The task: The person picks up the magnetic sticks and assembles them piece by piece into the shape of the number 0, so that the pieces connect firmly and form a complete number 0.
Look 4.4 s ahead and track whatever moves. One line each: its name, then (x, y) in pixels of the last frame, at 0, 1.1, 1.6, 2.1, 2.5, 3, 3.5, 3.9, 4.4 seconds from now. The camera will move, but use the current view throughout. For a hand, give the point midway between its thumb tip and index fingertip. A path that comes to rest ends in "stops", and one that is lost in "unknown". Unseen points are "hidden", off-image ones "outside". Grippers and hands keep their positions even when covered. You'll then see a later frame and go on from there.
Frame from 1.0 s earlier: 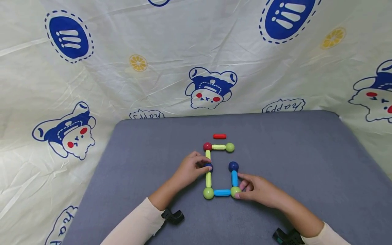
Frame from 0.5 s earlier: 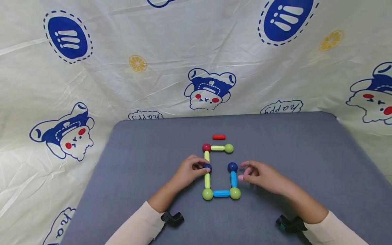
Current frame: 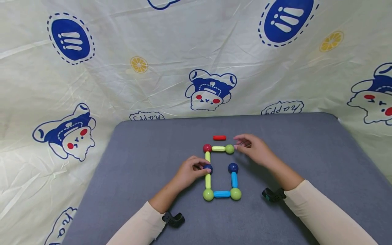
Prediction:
red magnetic stick: (219, 138) (219, 138) (225, 133) (230, 141) (232, 151) (232, 156) (232, 157) (231, 158) hidden
right hand: (240, 143) (226, 138) (231, 134) (236, 140) (239, 151) (239, 156) stops

